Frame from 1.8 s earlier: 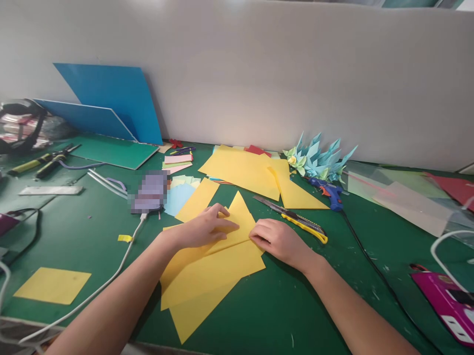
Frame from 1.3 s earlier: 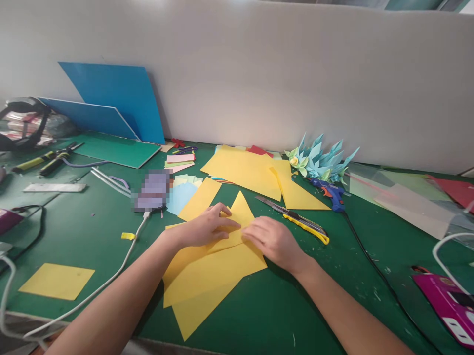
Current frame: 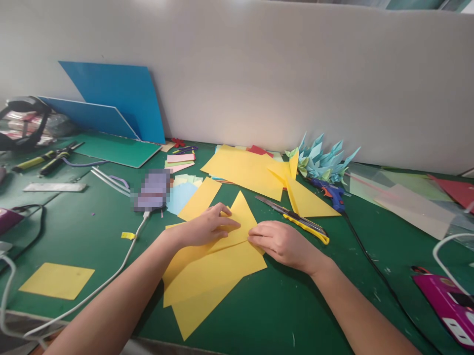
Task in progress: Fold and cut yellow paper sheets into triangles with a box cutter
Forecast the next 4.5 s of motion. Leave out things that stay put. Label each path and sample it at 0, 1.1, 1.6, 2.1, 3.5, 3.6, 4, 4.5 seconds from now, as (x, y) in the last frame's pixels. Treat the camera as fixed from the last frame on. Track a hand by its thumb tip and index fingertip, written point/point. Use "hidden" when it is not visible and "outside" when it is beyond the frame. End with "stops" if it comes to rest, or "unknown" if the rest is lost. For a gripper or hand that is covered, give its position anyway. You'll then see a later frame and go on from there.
left hand: (225, 231)/(239, 229) (226, 232)/(239, 230) (232, 243)/(238, 228) (234, 239)/(241, 225) stops
right hand: (256, 240)/(246, 244) (249, 251)/(238, 250) (290, 216)/(284, 213) (263, 240)/(246, 229) (258, 243)/(245, 237) (258, 244)/(246, 237) (246, 252)/(237, 244) (280, 230)/(276, 241)

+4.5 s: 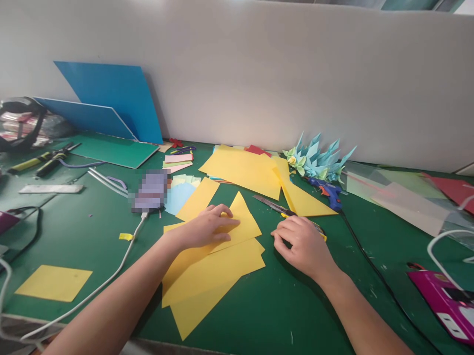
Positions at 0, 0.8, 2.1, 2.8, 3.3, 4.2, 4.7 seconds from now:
yellow and black box cutter: (289, 213) (286, 217) (281, 229) (278, 232) (277, 234) (272, 237) (262, 239)
left hand: (230, 237)/(240, 227) (234, 246)/(237, 217) (231, 222)/(239, 226) stops
right hand: (278, 229)/(275, 240) (288, 221)/(280, 207) (277, 228)/(263, 227) (279, 231)/(264, 229) (272, 233)/(257, 230) (266, 237)/(260, 238) (264, 240)/(259, 244)

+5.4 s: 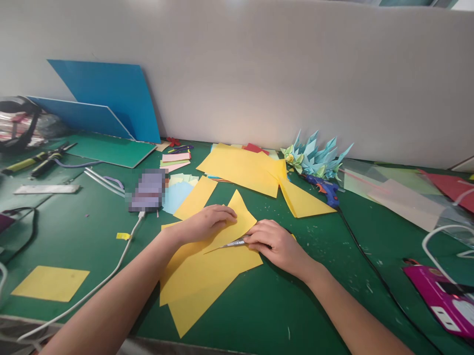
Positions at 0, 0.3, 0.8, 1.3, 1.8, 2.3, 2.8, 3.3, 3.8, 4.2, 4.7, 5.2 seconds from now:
yellow and black box cutter: (247, 242) (244, 242) (235, 248) (275, 213) (261, 209) (297, 231) stops
folded yellow paper triangle: (238, 223) (238, 223) (238, 222) (239, 223) (240, 223) (238, 224) (232, 229) (245, 215) (253, 201) (256, 199) (259, 174) (258, 174)
yellow paper sheet: (208, 286) (208, 286) (208, 286) (208, 286) (208, 286) (208, 286) (208, 286) (208, 286) (208, 286) (208, 286) (208, 286) (221, 270)
yellow paper strip: hidden hidden hidden hidden hidden (201, 238) (197, 199) stops
left hand: (228, 221)/(236, 225) (230, 221)/(236, 225) (229, 220)/(236, 226) (235, 244)/(239, 222) (232, 244)/(238, 210) (225, 237)/(236, 210) (199, 199)/(200, 182) (226, 211)/(228, 205) (231, 230)/(231, 209) (231, 231)/(232, 214) (234, 233)/(232, 213) (235, 231)/(235, 207)
right hand: (248, 244)/(245, 247) (246, 245)/(241, 249) (238, 252)/(234, 255) (274, 215)/(268, 211) (262, 221)/(255, 212) (250, 231)/(243, 205) (244, 240)/(239, 227) (264, 226)/(253, 218) (259, 223)/(249, 212) (252, 234)/(231, 221) (261, 203)/(250, 187) (246, 237)/(238, 212)

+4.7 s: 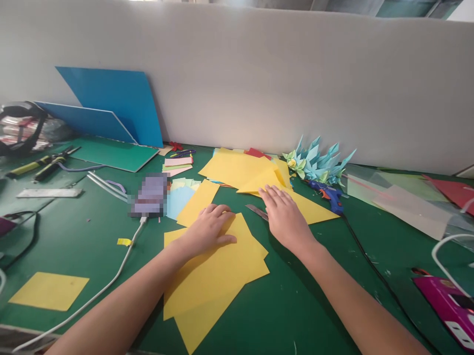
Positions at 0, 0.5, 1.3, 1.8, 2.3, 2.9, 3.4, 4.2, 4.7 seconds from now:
yellow paper sheet: (213, 294) (224, 279) (241, 246) (245, 236) (241, 246) (241, 246) (246, 251) (249, 251) (253, 259)
left hand: (237, 239)/(235, 219) (238, 238)/(237, 212) (235, 214)/(231, 215) (233, 210)/(230, 210) unknown
right hand: (265, 209)/(253, 192) (249, 244)/(241, 218) (274, 218)/(287, 201) (275, 217)/(282, 203) (261, 228)/(255, 220) (265, 233)/(246, 222) (267, 227)/(253, 209) (252, 234)/(248, 228) (257, 230)/(250, 230)

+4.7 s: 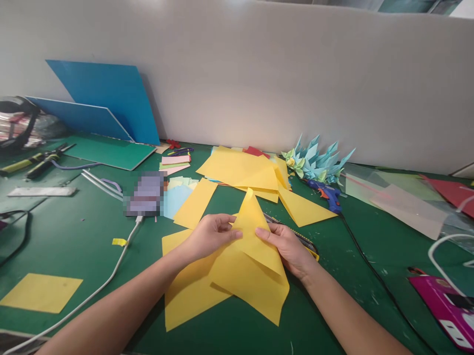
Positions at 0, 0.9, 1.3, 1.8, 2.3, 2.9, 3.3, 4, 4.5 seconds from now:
yellow paper sheet: (250, 260) (251, 275) (252, 275) (251, 274) (251, 278) (252, 280) (251, 281) (249, 284) (245, 287)
left hand: (247, 236)/(245, 232) (245, 252)/(245, 233) (243, 251)/(238, 226) (245, 251)/(238, 229) (248, 246)/(241, 235) (246, 249)/(240, 235) (244, 252)/(248, 248) (242, 255)/(257, 244) (238, 258)/(258, 240)
right hand: (255, 230)/(248, 229) (258, 223)/(252, 229) (257, 225)/(256, 231) (255, 227)/(256, 233) (256, 224)/(257, 234) (255, 225)/(259, 235) (256, 225)/(258, 234) (257, 225)/(262, 233) (258, 222)/(261, 229)

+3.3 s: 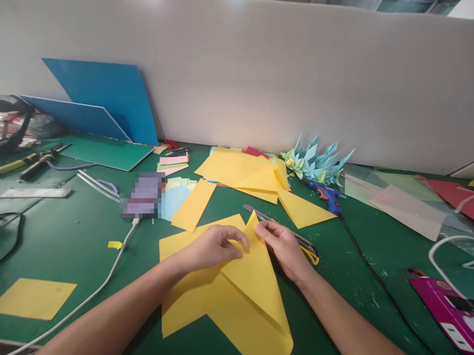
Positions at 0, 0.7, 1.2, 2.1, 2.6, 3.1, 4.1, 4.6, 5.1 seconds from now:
yellow paper sheet: (250, 285) (248, 288) (244, 291) (241, 291) (234, 249) (230, 254) (229, 256) (231, 255) (233, 254)
left hand: (243, 254)/(247, 251) (241, 258)/(256, 246) (236, 261)/(257, 242) (234, 263)/(259, 239) (221, 224)/(229, 208) (217, 223)/(226, 215) (223, 228)/(230, 226) (231, 235)/(237, 222) (229, 235)/(236, 224)
right hand: (255, 227)/(257, 236) (256, 227)/(261, 234) (257, 224)/(260, 231) (259, 220)/(255, 222) (247, 240)/(235, 232) (240, 251)/(221, 247) (238, 250)/(229, 251) (240, 237)/(237, 242) (253, 237)/(263, 256)

